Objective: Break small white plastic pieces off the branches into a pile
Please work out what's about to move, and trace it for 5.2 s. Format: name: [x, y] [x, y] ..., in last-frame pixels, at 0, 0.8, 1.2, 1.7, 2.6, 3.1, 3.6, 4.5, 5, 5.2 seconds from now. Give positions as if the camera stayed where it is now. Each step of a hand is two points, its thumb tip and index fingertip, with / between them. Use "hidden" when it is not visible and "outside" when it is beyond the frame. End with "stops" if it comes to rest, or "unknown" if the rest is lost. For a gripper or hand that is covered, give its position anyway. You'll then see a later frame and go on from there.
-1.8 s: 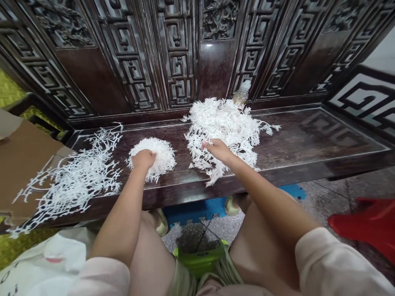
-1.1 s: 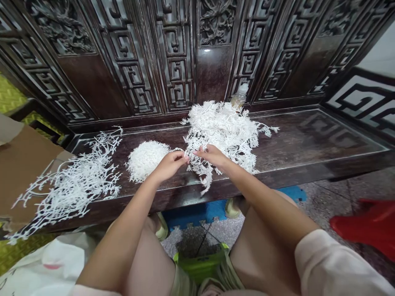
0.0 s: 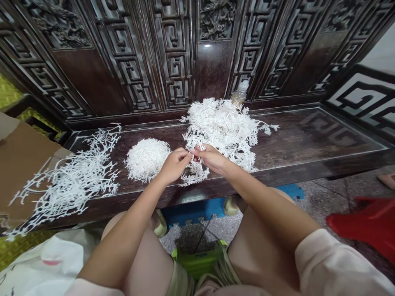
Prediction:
white plastic branch with leafy sprigs: [196, 167] [222, 150] [201, 153] [198, 164] [197, 168] [198, 170] [199, 172] [197, 171] stops
left hand: [192, 154]/[194, 162] [182, 154]/[181, 160] [176, 154]/[180, 154] [191, 156]/[191, 160] [193, 158]/[191, 163] [178, 156]/[175, 164] [191, 159]/[189, 168] [189, 160]/[187, 167] [151, 142]/[154, 146] [146, 141]/[149, 142]
right hand: [191, 150]/[200, 153] [230, 134]/[236, 134] [194, 149]/[205, 149] [193, 154]/[201, 154] [198, 146]/[209, 148] unknown

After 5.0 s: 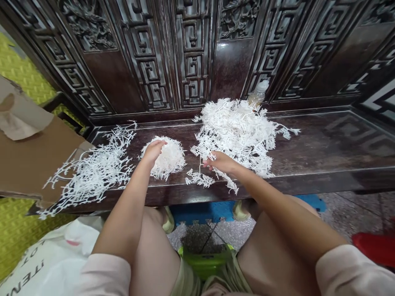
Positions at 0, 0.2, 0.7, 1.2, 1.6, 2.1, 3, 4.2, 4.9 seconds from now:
white plastic branch with leafy sprigs: [209, 171] [207, 171] [207, 168] [207, 167] [206, 167] [206, 167] [221, 162] [215, 170] [214, 166]
left hand: [166, 140]/[168, 144] [161, 139]/[163, 140] [190, 150]/[190, 153] [203, 158]/[200, 165] [201, 155]/[199, 166] [202, 157]/[198, 164] [178, 151]/[178, 154] [206, 157]/[203, 165] [161, 142]/[158, 139]
right hand: [202, 162]/[207, 163] [202, 161]/[207, 162] [204, 150]/[205, 155] [202, 153]/[202, 158] [204, 155]/[205, 161] [203, 158]/[205, 163] [226, 142]/[226, 145] [207, 152]/[209, 158] [211, 149]/[213, 155]

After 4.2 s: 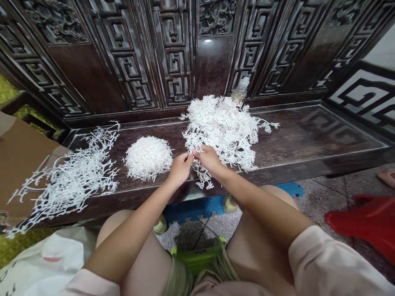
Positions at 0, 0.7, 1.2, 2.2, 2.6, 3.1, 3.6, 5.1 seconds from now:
white plastic branch with leafy sprigs: [201, 168] [201, 164] [200, 168] [208, 156] [221, 148] [216, 149] [216, 149] [213, 151]
left hand: [192, 155]/[189, 163] [146, 143]/[143, 140] [188, 154]/[187, 159] [101, 168]/[98, 166] [124, 162]/[124, 156] [125, 165]/[128, 158] [125, 166]/[125, 161] [126, 165]/[124, 160]
right hand: [193, 150]/[195, 156] [197, 147]/[200, 152] [190, 151]/[194, 156] [209, 135]/[208, 138] [224, 129]/[223, 131] [218, 132]/[216, 134] [216, 133]/[215, 135] [212, 135]/[211, 138]

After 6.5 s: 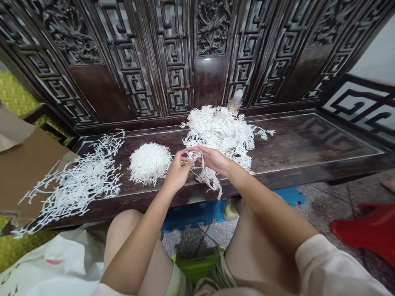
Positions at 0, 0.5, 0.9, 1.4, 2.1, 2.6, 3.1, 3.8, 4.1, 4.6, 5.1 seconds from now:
white plastic branch with leafy sprigs: [204, 169] [199, 173] [198, 174] [214, 164] [195, 172] [194, 171] [194, 173] [196, 173] [196, 173] [198, 172] [201, 170]
left hand: [193, 159]/[189, 151] [191, 159]/[193, 167] [189, 160]/[189, 170] [189, 159]/[186, 170] [152, 145]/[153, 148] [146, 149]/[145, 147] [141, 143]/[146, 149] [190, 162]/[189, 163] [186, 156]/[186, 157] [145, 152]/[142, 149] [186, 165]/[189, 163]
right hand: [198, 145]/[186, 151] [190, 152]/[180, 158] [189, 155]/[188, 169] [211, 138]/[211, 147] [194, 157]/[195, 163] [196, 150]/[196, 161] [193, 153]/[195, 163] [190, 160]/[190, 168] [190, 159]/[194, 167] [200, 153]/[201, 159] [201, 146]/[196, 149]

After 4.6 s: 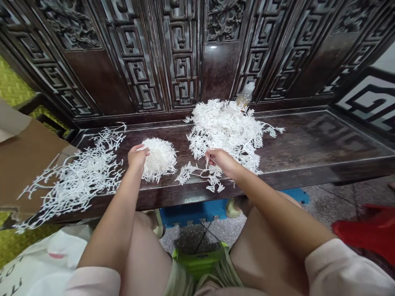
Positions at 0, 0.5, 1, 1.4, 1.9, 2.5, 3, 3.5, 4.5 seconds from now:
white plastic branch with leafy sprigs: [205, 171] [208, 169] [212, 162] [196, 158] [196, 156] [215, 150] [204, 154] [208, 160] [204, 152]
left hand: [149, 147]/[145, 144] [192, 163]/[195, 161] [199, 163]/[201, 164] [184, 149]/[186, 148] [172, 152]/[173, 148] [171, 175]/[173, 176] [196, 158]/[199, 156] [186, 151]/[187, 147] [201, 161]/[198, 148]
right hand: [208, 151]/[209, 157] [210, 143]/[205, 146] [227, 129]/[220, 128] [204, 148]/[203, 151] [214, 137]/[212, 146] [228, 129]/[220, 140] [210, 141]/[203, 143] [203, 146]/[200, 151] [204, 147]/[206, 135]

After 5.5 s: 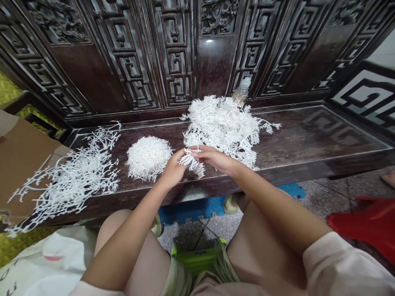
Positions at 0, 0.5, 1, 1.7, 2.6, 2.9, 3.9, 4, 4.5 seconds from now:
left hand: [192, 157]/[195, 155] [193, 155]/[191, 166] [168, 149]/[171, 158] [153, 147]/[157, 147] [148, 149]/[146, 150] [165, 147]/[166, 147] [190, 153]/[185, 161] [189, 152]/[185, 161] [192, 154]/[188, 166]
right hand: [193, 154]/[189, 149] [199, 145]/[199, 150] unknown

